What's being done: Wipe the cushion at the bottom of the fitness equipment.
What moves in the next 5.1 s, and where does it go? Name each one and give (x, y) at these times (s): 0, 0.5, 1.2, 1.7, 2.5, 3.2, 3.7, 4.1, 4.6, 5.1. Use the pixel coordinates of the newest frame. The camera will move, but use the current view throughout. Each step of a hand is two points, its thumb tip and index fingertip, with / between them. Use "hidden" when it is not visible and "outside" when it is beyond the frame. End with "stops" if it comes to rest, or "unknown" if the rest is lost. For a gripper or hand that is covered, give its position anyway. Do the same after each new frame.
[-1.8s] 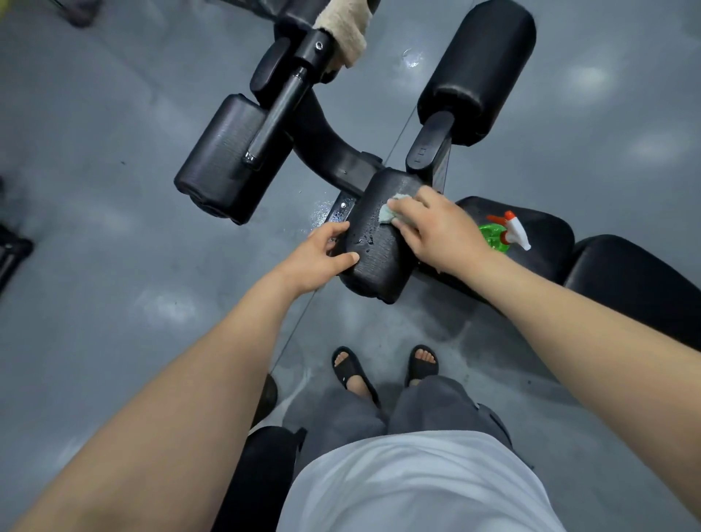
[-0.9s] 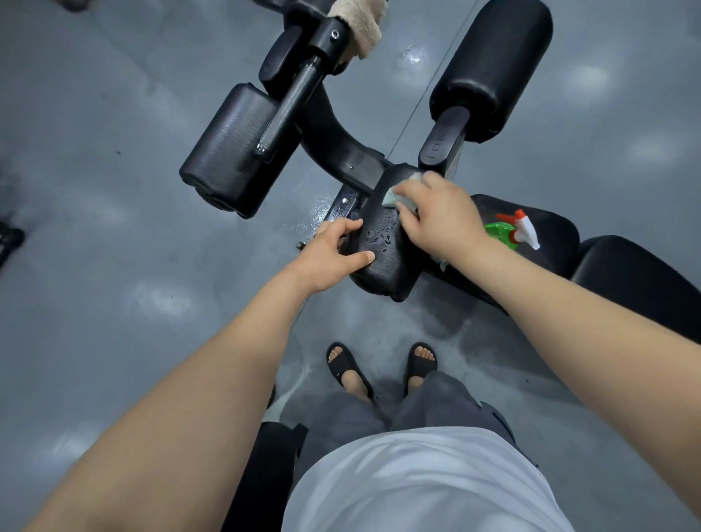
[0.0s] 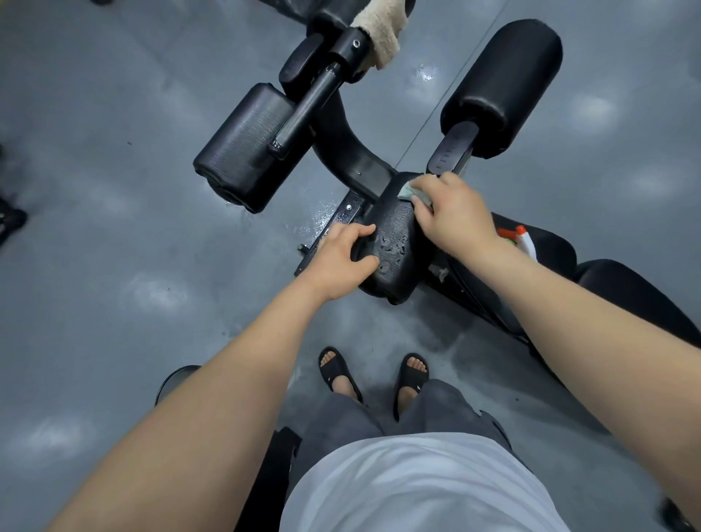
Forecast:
pale green cloth: (412, 193) (417, 198) (386, 255) (424, 209) (387, 249) (391, 236) (386, 245) (377, 263) (381, 252) (388, 237)
left hand: (375, 259)/(372, 228) (371, 260)/(362, 236) (354, 252)/(361, 234) (359, 256)/(366, 238) (353, 254)/(362, 235) (345, 244)/(354, 241) (353, 251)/(362, 245) (355, 250)/(363, 246) (334, 250)/(360, 245) (363, 237)/(363, 239)
right hand: (414, 199)/(413, 186) (420, 208)/(421, 190) (389, 269)/(391, 253) (429, 214)/(433, 200) (396, 265)/(384, 249) (402, 247)/(394, 233) (401, 254)/(390, 238) (390, 276)/(378, 260) (394, 266)/(376, 250) (402, 250)/(387, 233)

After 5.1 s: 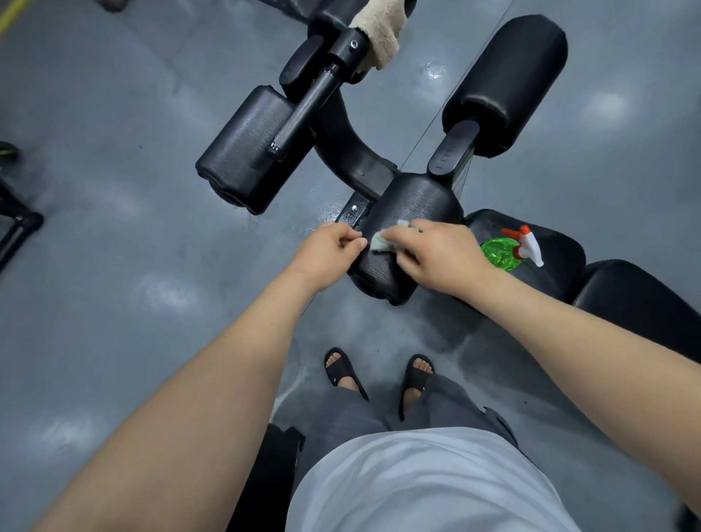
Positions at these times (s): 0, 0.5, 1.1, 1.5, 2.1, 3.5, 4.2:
pale green cloth: (386, 239) (434, 185) (430, 185) (425, 190) (423, 209) (391, 270) (378, 277)
left hand: (362, 239)/(362, 241) (372, 240)/(360, 242) (375, 245)/(363, 244) (373, 246)/(361, 244) (376, 246)/(362, 245) (351, 245)/(362, 236) (355, 248)/(360, 243)
right hand: (400, 252)/(385, 235) (440, 194)/(438, 173) (429, 188)/(433, 171) (438, 199)/(429, 187) (426, 204)/(434, 196) (391, 270)/(394, 261) (378, 280)/(379, 270)

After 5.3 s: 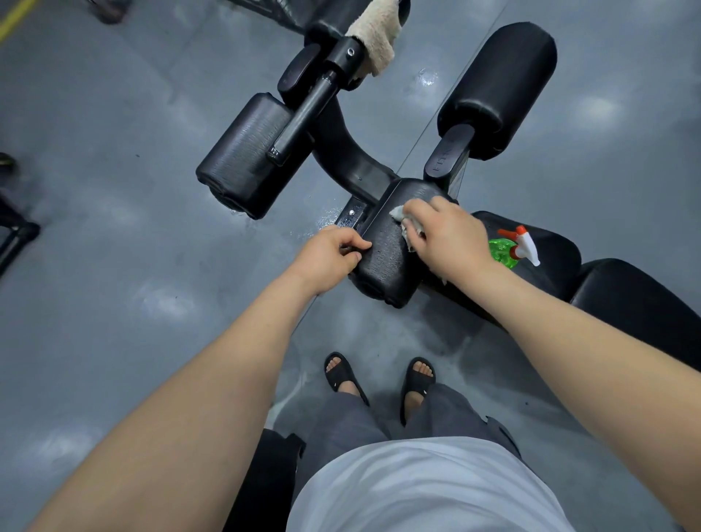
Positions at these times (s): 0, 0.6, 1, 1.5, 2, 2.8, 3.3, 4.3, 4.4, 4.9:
pale green cloth: (405, 223) (427, 204) (405, 233) (417, 205) (429, 194) (393, 251) (390, 237) (399, 237) (407, 230) (438, 181)
left hand: (356, 255)/(368, 249) (365, 258)/(363, 235) (370, 261)/(365, 240) (380, 269)/(373, 245) (383, 270)/(375, 245) (351, 250)/(355, 244) (355, 254)/(361, 249) (374, 242)/(379, 211) (385, 231)/(390, 206) (411, 151)/(421, 178)
right hand: (407, 222)/(410, 212) (431, 205)/(435, 196) (409, 239)/(412, 228) (417, 211)/(420, 201) (431, 194)/(431, 183) (399, 254)/(398, 244) (398, 243)/(398, 233) (402, 238)/(408, 221) (413, 226)/(416, 216) (458, 168)/(456, 159)

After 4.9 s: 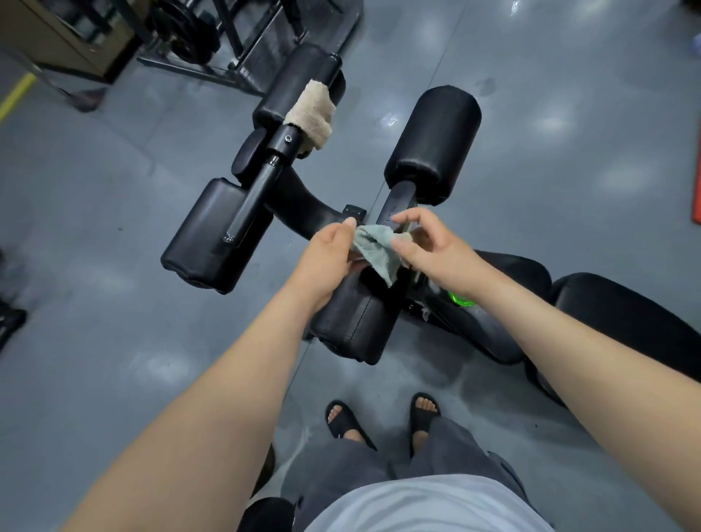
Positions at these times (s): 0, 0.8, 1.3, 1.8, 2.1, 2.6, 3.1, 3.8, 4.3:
pale green cloth: (379, 249) (403, 218) (400, 205) (395, 209) stops
beige cloth: (312, 114) (312, 114) (312, 114) (312, 114) (308, 108) (298, 109) (350, 199) (377, 257) (402, 243)
left hand: (351, 222)/(367, 242) (379, 207)/(375, 217) (363, 188)/(357, 178) (247, 152)/(247, 160) (247, 158)/(249, 174) (246, 161)/(249, 174) (268, 179)/(267, 159) (351, 237)/(371, 249) (318, 287)/(330, 283)
right hand: (392, 237)/(392, 226) (439, 199)/(435, 199) (443, 209)/(440, 209) (368, 165)/(362, 160) (327, 129)/(303, 107) (322, 121)/(315, 118) (351, 191)/(347, 189) (367, 270)/(377, 255) (410, 256)/(392, 236)

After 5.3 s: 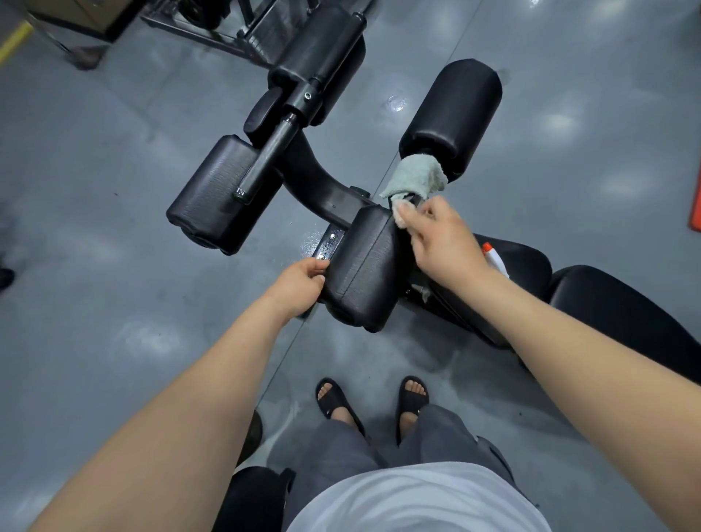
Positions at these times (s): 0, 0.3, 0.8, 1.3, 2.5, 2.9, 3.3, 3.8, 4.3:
beige cloth: (403, 212) (357, 271) (366, 252) (378, 242) (338, 272) (351, 266) (331, 304) (348, 273) (352, 280)
left hand: (316, 278)/(328, 268) (315, 282)/(328, 270) (315, 283)/(329, 272) (319, 280)/(330, 268) (313, 286)/(322, 277) (315, 291)/(324, 286) (311, 286)/(320, 276) (313, 288)/(324, 280) (325, 293)/(336, 288)
right hand: (413, 229)/(398, 210) (373, 287)/(355, 264) (385, 271)/(365, 250) (393, 253)/(373, 235) (357, 278)/(337, 273) (373, 275)/(348, 263) (353, 311)/(329, 304) (370, 279)/(347, 269) (372, 295)/(351, 277)

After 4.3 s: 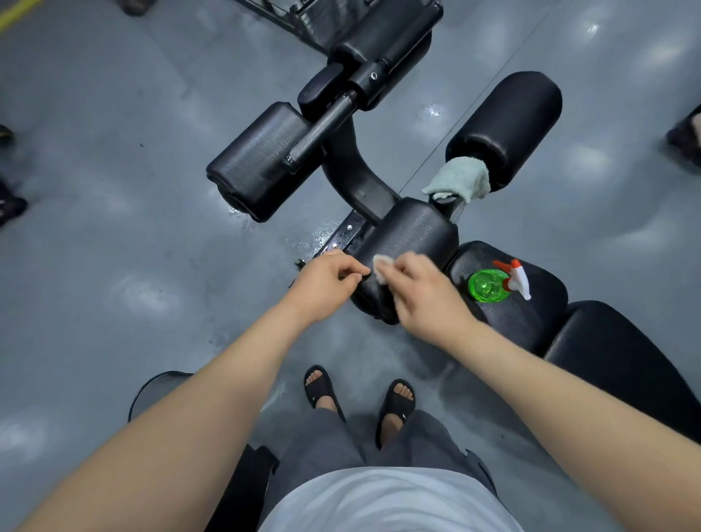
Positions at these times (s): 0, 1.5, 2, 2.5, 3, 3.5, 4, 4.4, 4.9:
beige cloth: (382, 268) (385, 315) (430, 209) (359, 289) (431, 208) (367, 289) (411, 232) (372, 267) (373, 253)
left hand: (353, 276)/(365, 273) (347, 270)/(347, 261) (364, 284)/(359, 270) (324, 271)/(336, 266) (345, 273)/(347, 267) (323, 290)/(355, 280) (320, 286)/(348, 276) (313, 282)/(342, 269) (339, 269)/(365, 236)
right hand: (401, 286)/(383, 264) (413, 322)/(386, 315) (436, 221)/(431, 201) (385, 304)/(360, 286) (440, 223)/(432, 202) (388, 307)/(368, 286) (421, 248)/(418, 231) (398, 281)/(379, 266) (391, 262)/(383, 257)

